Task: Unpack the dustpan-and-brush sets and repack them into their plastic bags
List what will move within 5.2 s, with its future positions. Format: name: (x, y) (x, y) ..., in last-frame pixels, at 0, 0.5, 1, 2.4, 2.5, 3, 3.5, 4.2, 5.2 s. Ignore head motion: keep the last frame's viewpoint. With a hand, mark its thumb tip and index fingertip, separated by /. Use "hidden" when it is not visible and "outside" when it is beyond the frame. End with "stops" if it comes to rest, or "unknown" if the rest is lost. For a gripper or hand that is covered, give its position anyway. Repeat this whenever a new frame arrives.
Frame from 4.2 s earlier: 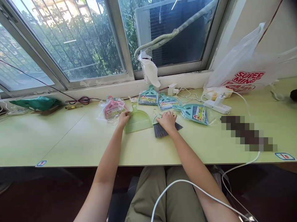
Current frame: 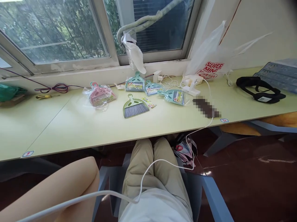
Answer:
green dustpan: (135, 107) (135, 107) (135, 107) (137, 108) (136, 103) (135, 103) (135, 100) (138, 99) (135, 94)
green hand brush with gray bristles: (135, 107) (135, 107) (135, 107) (137, 109) (137, 104) (136, 104) (136, 100) (139, 99) (136, 94)
yellow-green label card: (149, 103) (149, 103) (149, 103) (152, 104) (151, 104) (146, 96) (140, 101) (144, 100) (142, 95)

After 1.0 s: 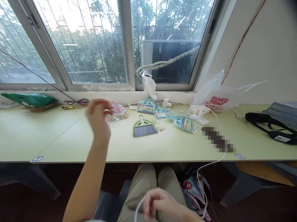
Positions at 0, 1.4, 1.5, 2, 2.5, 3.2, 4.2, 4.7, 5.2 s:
green dustpan: (144, 128) (147, 129) (147, 124) (146, 124) (146, 121) (149, 121) (147, 116) stops
green hand brush with gray bristles: (144, 128) (147, 130) (147, 126) (146, 125) (147, 121) (150, 121) (148, 116) stops
yellow-green label card: (158, 126) (162, 127) (161, 127) (157, 119) (151, 123) (155, 122) (154, 117) stops
left hand: (114, 104)/(116, 103) (144, 124)/(145, 122) (143, 120)/(143, 119) (142, 117)/(143, 117) (142, 115)/(145, 117) (151, 126)/(150, 121) (152, 124)/(149, 116) (152, 124)/(149, 117) (136, 114)/(139, 118)
right hand: (143, 197)/(135, 203) (161, 128)/(160, 123) (161, 127)/(161, 124) (157, 118)/(160, 121) (152, 123)/(154, 125) (154, 122)/(156, 124) (156, 120)/(155, 119) stops

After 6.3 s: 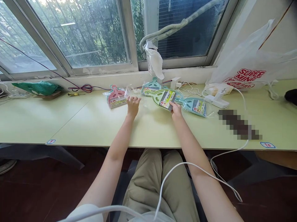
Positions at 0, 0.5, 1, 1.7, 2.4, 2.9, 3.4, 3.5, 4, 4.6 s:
green dustpan: (163, 98) (163, 100) (163, 102) (161, 103) (155, 101) (155, 97) (160, 99) (159, 98) (163, 99) (163, 96)
green hand brush with gray bristles: (163, 98) (163, 100) (164, 102) (161, 103) (156, 101) (156, 97) (160, 99) (159, 98) (163, 99) (163, 96)
yellow-green label card: (168, 99) (168, 101) (168, 102) (165, 103) (159, 102) (161, 98) (164, 100) (162, 100) (163, 100) (165, 97)
clear plastic bag: (130, 97) (138, 102) (138, 105) (138, 100) (146, 97) (147, 93) (151, 95) (151, 95) (154, 95) (157, 92)
left hand: (135, 104)/(141, 100) (148, 110)/(149, 106) (141, 104)/(139, 104) (141, 103)/(142, 103) (150, 104)/(151, 105) (141, 96)/(142, 94) (156, 103)/(157, 105) (155, 103)/(156, 104) (162, 106)/(165, 107) (163, 106)/(165, 107)
right hand: (169, 102)/(170, 101) (169, 103)/(170, 103) (169, 104)/(170, 103) (168, 104)/(168, 104) (161, 104)/(162, 103) (163, 101)/(164, 101) (165, 103)/(166, 102) (164, 104)/(165, 102) (164, 104)/(165, 103) (165, 102)/(166, 101)

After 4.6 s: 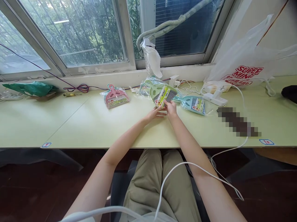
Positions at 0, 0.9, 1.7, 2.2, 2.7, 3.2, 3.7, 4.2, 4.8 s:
green dustpan: (161, 94) (160, 97) (159, 98) (160, 100) (162, 101) (155, 97) (158, 95) (158, 94) (161, 91)
green hand brush with gray bristles: (161, 94) (161, 98) (159, 99) (161, 101) (162, 101) (155, 97) (158, 96) (159, 95) (162, 92)
yellow-green label card: (163, 96) (164, 103) (164, 105) (166, 106) (166, 109) (161, 102) (165, 99) (164, 100) (166, 97)
clear plastic bag: (155, 91) (157, 94) (156, 95) (158, 97) (160, 98) (153, 95) (157, 95) (158, 95) (161, 93)
left hand: (162, 105)/(163, 106) (159, 107)/(155, 101) (159, 107)/(157, 100) (162, 110)/(159, 103) (162, 112)/(159, 102) (157, 107)/(153, 99) (162, 109)/(161, 105) (156, 101)/(154, 98) (160, 102)/(159, 99)
right hand: (163, 101)/(164, 100) (168, 98)/(170, 98) (166, 99)/(169, 97) (170, 98)/(170, 98) (170, 100)/(173, 101) (161, 101)/(166, 98) (164, 99)/(170, 95) (163, 100)/(169, 95) (165, 97)/(170, 93)

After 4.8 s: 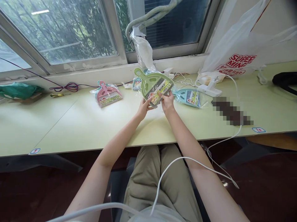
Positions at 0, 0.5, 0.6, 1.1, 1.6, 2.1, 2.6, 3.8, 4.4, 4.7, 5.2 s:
green dustpan: (154, 86) (154, 89) (153, 89) (145, 94) (143, 95) (145, 96) (146, 95) (148, 94) (151, 88) (150, 87) (147, 87)
green hand brush with gray bristles: (155, 86) (154, 89) (154, 90) (146, 95) (143, 96) (146, 97) (147, 95) (148, 95) (151, 89) (150, 89) (147, 89)
yellow-green label card: (160, 92) (159, 95) (159, 96) (149, 96) (145, 97) (148, 98) (149, 98) (150, 100) (152, 94) (151, 94) (149, 95)
clear plastic bag: (154, 88) (154, 90) (153, 91) (145, 95) (143, 96) (145, 97) (146, 95) (148, 95) (151, 89) (150, 89) (147, 89)
left hand: (154, 98)/(153, 94) (155, 102)/(152, 97) (155, 103)/(152, 98) (142, 101)/(141, 97) (135, 102)/(138, 99) (138, 102)/(141, 100) (142, 106)/(143, 103) (144, 107)/(144, 104) (147, 99)/(136, 86) (141, 95)/(141, 94) (138, 98)/(135, 93)
right hand: (159, 92)/(164, 87) (158, 94)/(163, 91) (158, 95)/(162, 92) (164, 94)/(163, 92) (157, 97)/(157, 93) (159, 92)/(157, 94) (160, 91)/(158, 90) (161, 97)/(161, 96) (164, 94)/(165, 93) (162, 93)/(162, 92) (153, 97)/(160, 92)

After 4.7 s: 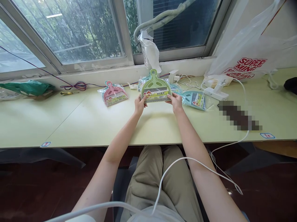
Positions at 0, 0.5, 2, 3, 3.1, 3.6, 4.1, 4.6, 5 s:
green dustpan: (155, 88) (153, 88) (154, 89) (154, 93) (154, 94) (153, 93) (110, 96) (114, 93) (114, 93)
green hand brush with gray bristles: (155, 89) (153, 89) (154, 90) (154, 94) (154, 95) (153, 94) (111, 97) (115, 94) (115, 94)
yellow-green label card: (156, 95) (154, 96) (155, 97) (155, 100) (155, 100) (155, 99) (113, 100) (117, 96) (117, 96)
clear plastic bag: (155, 89) (153, 89) (154, 90) (154, 94) (154, 95) (153, 93) (110, 96) (113, 93) (113, 93)
left hand: (146, 95)/(146, 94) (143, 98)/(141, 94) (144, 96)/(142, 94) (147, 96)/(146, 100) (146, 96)/(146, 100) (146, 97)/(145, 99) (108, 101)/(107, 101) (106, 99)/(101, 100) (108, 99)/(103, 100)
right hand: (167, 94)/(167, 93) (158, 98)/(165, 93) (164, 95)/(167, 92) (166, 95)/(166, 94) (165, 95)/(166, 94) (165, 94)/(165, 93) (163, 95)/(162, 95) (154, 102)/(153, 100) (158, 104)/(154, 102)

